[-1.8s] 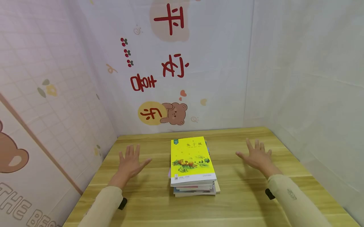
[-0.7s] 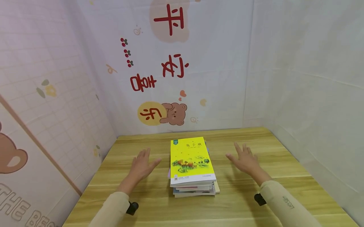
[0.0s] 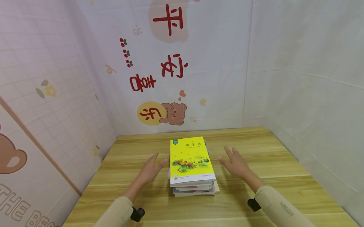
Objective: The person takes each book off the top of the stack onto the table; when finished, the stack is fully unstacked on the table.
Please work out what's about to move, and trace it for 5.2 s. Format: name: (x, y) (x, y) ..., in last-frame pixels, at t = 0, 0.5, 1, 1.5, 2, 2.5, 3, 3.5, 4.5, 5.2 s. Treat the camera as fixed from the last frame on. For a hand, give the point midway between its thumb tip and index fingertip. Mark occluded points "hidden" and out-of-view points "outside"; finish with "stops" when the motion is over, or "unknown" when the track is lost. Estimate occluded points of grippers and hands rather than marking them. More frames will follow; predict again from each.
yellow book: (191, 160) (191, 160) (191, 160) (191, 159) (189, 159) (188, 158) (184, 156) (180, 156) (150, 145) (137, 148)
left hand: (160, 157) (166, 159) (171, 164) (174, 169) (173, 168) (172, 168) (165, 165) (159, 164) (132, 154) (119, 156)
right hand: (223, 153) (218, 155) (211, 160) (209, 162) (209, 163) (212, 164) (208, 170) stops

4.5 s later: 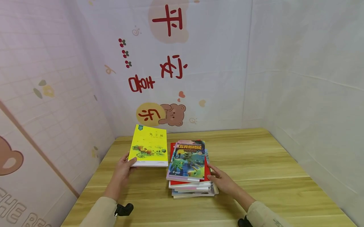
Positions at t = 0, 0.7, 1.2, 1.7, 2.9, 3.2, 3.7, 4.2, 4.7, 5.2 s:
yellow book: (149, 146) (135, 149) (130, 149) hidden (127, 152) stops
left hand: (131, 155) (118, 157) (111, 156) unknown

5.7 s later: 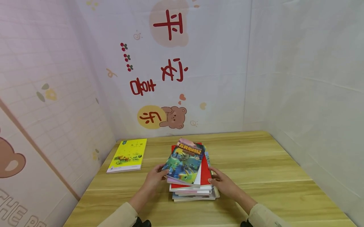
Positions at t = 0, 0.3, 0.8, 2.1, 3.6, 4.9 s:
dark blue-green comic book: (184, 161) (179, 160) (174, 161) (154, 146) (160, 149) (157, 150)
lilac and white whale book: (197, 177) (197, 177) (197, 177) (197, 177) (197, 177) (185, 166)
left hand: (167, 168) (161, 167) (156, 168) (140, 154) (153, 149) (170, 172)

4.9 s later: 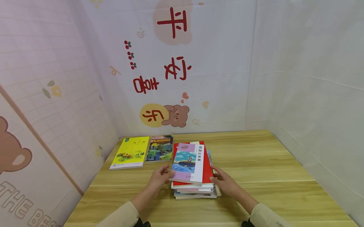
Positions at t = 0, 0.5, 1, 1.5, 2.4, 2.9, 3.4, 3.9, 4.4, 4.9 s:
lilac and white whale book: (188, 163) (188, 163) (188, 163) (187, 163) (182, 163) (172, 162) (156, 163) (133, 178) (118, 188) (116, 189)
left hand: (172, 170) (175, 171) (176, 172) (173, 172) (166, 170) (157, 171) (140, 174) (115, 191) (98, 203) (99, 197)

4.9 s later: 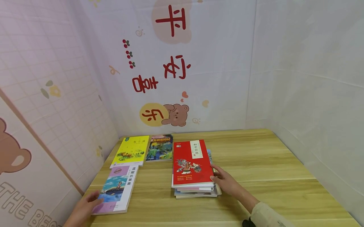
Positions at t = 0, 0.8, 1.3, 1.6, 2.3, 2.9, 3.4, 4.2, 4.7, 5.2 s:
red book: (192, 162) (192, 162) (192, 162) (192, 162) (191, 163) (189, 163) (184, 163) (168, 159) (150, 162) (150, 179)
left hand: (99, 197) (138, 169) (161, 164) (168, 168) (175, 173) (173, 173) (168, 172) (149, 168) (130, 173) (129, 189)

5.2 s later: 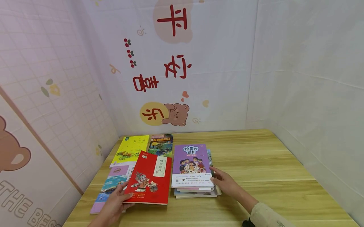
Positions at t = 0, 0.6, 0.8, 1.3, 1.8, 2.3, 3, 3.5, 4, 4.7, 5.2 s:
red book: (150, 178) (153, 185) stops
purple book with cartoon family: (192, 165) (192, 165) (192, 165) (192, 165) (192, 165) (192, 165) (194, 165) (198, 163) (198, 163) (205, 156) (221, 142)
left hand: (129, 188) (134, 194) (137, 192) (146, 178) (165, 172) (170, 173) (176, 175) (180, 175) (180, 175) (182, 179) (182, 178)
right hand: (211, 175) (211, 174) (211, 174) (212, 175) (211, 173) (212, 174) (212, 173) (216, 171) (216, 173) (225, 161) (238, 150)

